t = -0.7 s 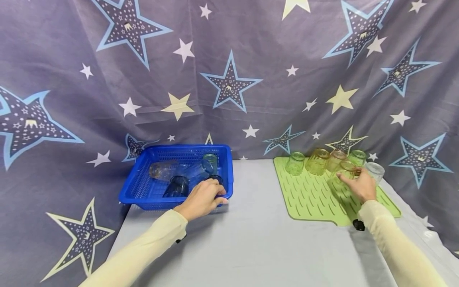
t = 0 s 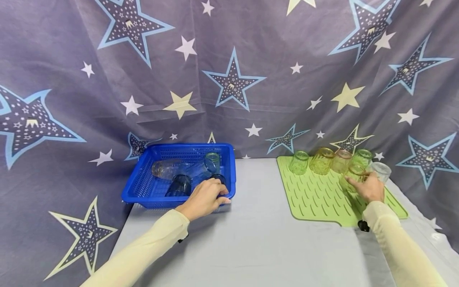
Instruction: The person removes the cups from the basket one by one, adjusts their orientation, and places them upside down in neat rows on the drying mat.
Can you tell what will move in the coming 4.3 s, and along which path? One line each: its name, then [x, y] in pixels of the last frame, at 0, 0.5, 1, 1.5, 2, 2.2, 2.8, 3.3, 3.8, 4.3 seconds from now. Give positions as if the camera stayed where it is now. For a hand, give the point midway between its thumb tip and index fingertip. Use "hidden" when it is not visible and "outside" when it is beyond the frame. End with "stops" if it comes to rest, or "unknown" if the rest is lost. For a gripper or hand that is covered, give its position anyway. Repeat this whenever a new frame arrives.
left hand: [224, 197] [224, 197] [224, 197] [210, 187] [184, 177] [179, 176] [166, 170] [168, 169] [167, 168] [164, 168]
right hand: [349, 175] [349, 177] [355, 168] [316, 168] [257, 184] [243, 188] [225, 193] stops

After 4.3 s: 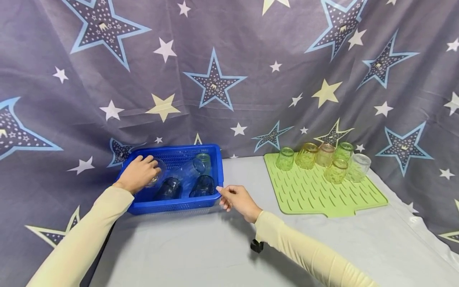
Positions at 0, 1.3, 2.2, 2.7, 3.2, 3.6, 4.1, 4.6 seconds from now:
amber-bottomed glass cup: [152, 173] [142, 173] [167, 168] [190, 174] [208, 176] [218, 178] [236, 176] [263, 173]
left hand: [149, 172] [136, 171] [158, 163] [177, 169] [191, 172] [202, 176] [211, 197] [211, 197]
right hand: [213, 193] [213, 193] [214, 191] [214, 186] [214, 176] [223, 172] [240, 171] [266, 169]

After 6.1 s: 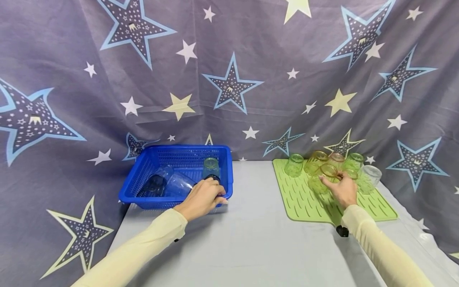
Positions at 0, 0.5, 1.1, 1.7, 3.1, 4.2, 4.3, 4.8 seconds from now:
left hand: [221, 198] [221, 198] [221, 197] [221, 197] [186, 180] [140, 186] [138, 184] [141, 181]
right hand: [322, 173] [322, 175] [324, 173] [321, 168] [223, 195] stops

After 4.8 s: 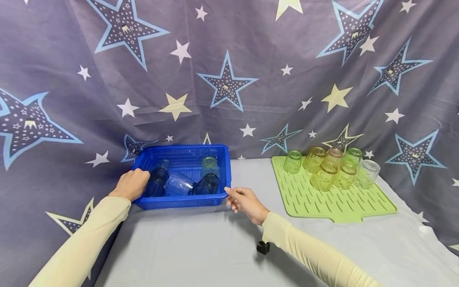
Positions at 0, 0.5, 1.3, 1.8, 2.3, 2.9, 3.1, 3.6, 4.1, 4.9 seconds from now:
smoky gray glass cup: [156, 183] [152, 182] [157, 163] [183, 168] [205, 175] [221, 179] [227, 177] [244, 176] [268, 176] [295, 176]
left hand: [140, 181] [136, 177] [138, 162] [166, 169] [188, 177] [204, 180] [210, 184] [216, 196] stops
right hand: [220, 193] [220, 193] [220, 192] [221, 191] [224, 183] [229, 175] [234, 173] [249, 170] [270, 168] [294, 166]

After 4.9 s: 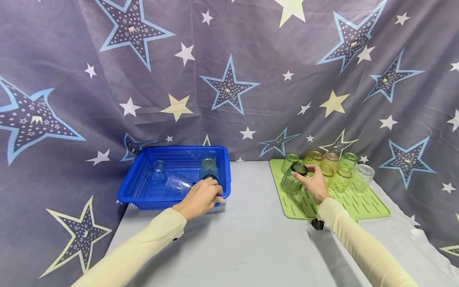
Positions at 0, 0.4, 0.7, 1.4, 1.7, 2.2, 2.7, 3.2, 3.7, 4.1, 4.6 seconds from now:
left hand: [218, 197] [218, 197] [218, 197] [219, 196] [219, 197] [219, 197] [214, 192] [191, 180] [153, 169] [149, 169] [157, 166]
right hand: [292, 169] [293, 170] [294, 170] [297, 168] [292, 167] [267, 177] [228, 191] [221, 192] stops

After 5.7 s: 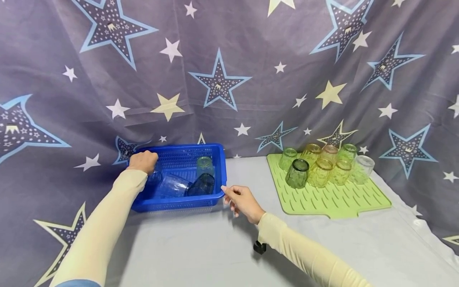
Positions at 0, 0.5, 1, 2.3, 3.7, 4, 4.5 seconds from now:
pale blue glass cup: [153, 174] [154, 169] [152, 166] [177, 164] [216, 177] [226, 173] [239, 179]
left hand: [147, 164] [145, 160] [140, 160] [162, 163] [202, 181] [212, 192] [215, 197]
right hand: [218, 193] [218, 193] [218, 193] [218, 192] [218, 175] [227, 172] [237, 173]

